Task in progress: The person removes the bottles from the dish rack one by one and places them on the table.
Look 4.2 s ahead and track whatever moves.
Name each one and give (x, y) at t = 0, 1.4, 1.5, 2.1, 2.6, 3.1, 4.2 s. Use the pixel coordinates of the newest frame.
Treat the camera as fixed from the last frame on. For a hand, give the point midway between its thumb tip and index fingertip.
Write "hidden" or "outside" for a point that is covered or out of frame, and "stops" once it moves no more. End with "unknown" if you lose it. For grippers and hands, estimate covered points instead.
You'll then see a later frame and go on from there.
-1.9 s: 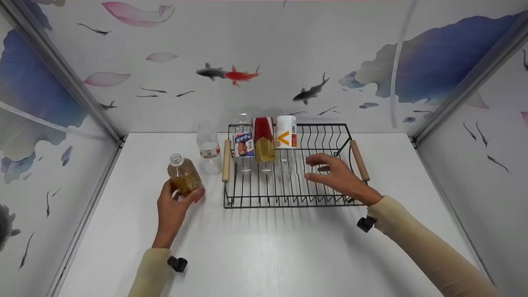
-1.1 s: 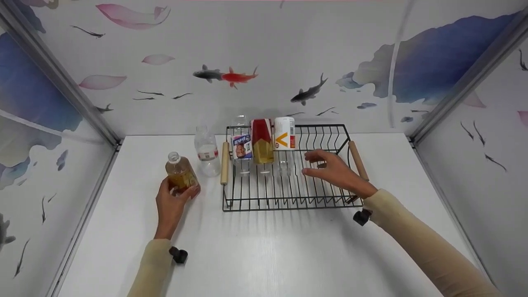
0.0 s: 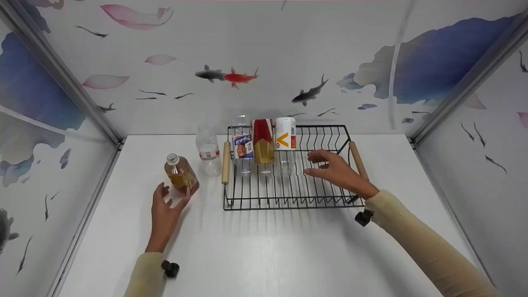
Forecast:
left hand: (181, 190) (214, 198) (217, 198) (230, 193) (236, 190) stops
right hand: (309, 164) (311, 163) (312, 163) (313, 162) (310, 161) (306, 155) (297, 152)

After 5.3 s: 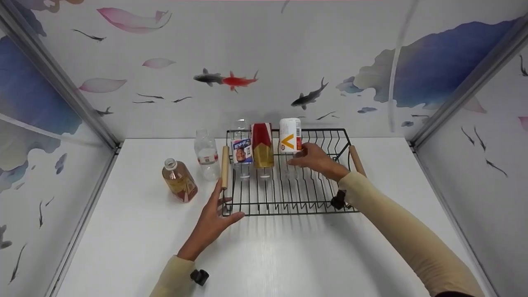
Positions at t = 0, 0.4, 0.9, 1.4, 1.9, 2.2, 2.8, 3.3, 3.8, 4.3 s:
clear bottle with white and orange label: (290, 147) (298, 147) (304, 149) (308, 155) (310, 161) (310, 162) (310, 165) (312, 169) (311, 173) (306, 180)
right hand: (294, 157) (301, 157) (307, 160) (311, 168) (314, 173) (313, 174) (315, 178) (316, 180) (318, 185) (318, 189)

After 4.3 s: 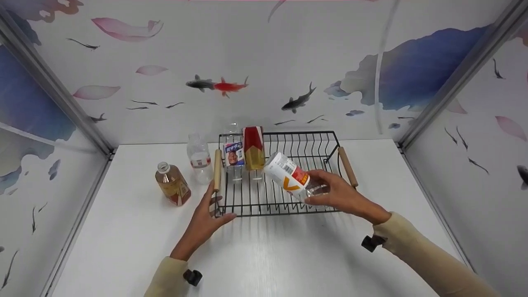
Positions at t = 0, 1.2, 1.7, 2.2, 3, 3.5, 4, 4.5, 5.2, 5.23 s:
clear bottle with white and orange label: (295, 180) (290, 192) (289, 198) (288, 202) (287, 206) (287, 211) (285, 216) (285, 221) stops
left hand: (229, 196) (229, 195) (240, 199) (253, 206) (264, 208) (271, 213) (278, 219) (284, 224) (281, 229) (281, 229)
right hand: (307, 189) (308, 195) (307, 199) (307, 201) (305, 204) (305, 208) (301, 214) (298, 218) (294, 219) (294, 218)

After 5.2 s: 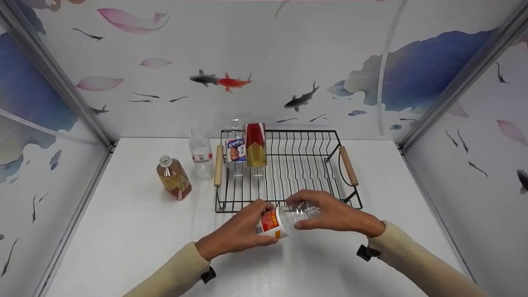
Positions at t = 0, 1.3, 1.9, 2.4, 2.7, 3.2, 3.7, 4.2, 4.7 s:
clear bottle with white and orange label: (283, 219) (285, 230) (294, 229) (302, 227) stops
left hand: (281, 225) (286, 236) (298, 231) (305, 230) (304, 228) (292, 226) (280, 227) (269, 227) (247, 208)
right hand: (294, 215) (302, 190) (301, 187) (303, 187) (304, 188) (305, 186) (305, 184) (304, 179) (301, 171)

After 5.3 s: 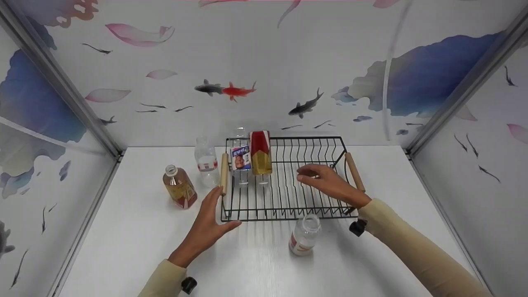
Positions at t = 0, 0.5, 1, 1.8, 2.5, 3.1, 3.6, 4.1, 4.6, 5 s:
bottle with red and gold label: (261, 156) (261, 156) (261, 156) (261, 156) (261, 156) (261, 156) (261, 155) (261, 156) (264, 154) (274, 154)
right hand: (301, 175) (302, 175) (303, 173) (295, 169) (285, 166) (279, 164) (271, 164) (266, 166) (269, 165) (278, 164)

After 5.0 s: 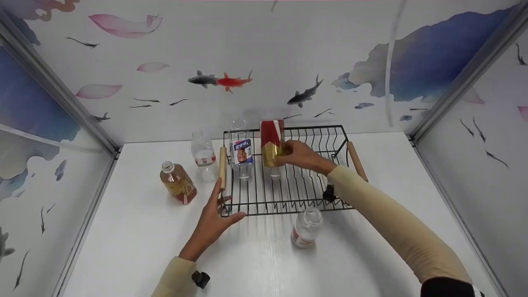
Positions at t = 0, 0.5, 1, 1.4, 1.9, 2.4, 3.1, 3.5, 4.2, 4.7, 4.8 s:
bottle with red and gold label: (273, 146) (281, 152) (285, 157) (285, 159) (283, 165) (284, 173) (284, 182) (281, 190) (277, 205) (278, 213) (278, 214)
left hand: (237, 195) (238, 194) (237, 194) (238, 194) (238, 193) (237, 194) (240, 197) (253, 201) (273, 207) (281, 217) (281, 219)
right hand: (278, 157) (289, 161) (294, 166) (298, 166) (298, 166) (300, 168) (300, 177) (297, 184) (290, 201) (286, 212) (286, 213)

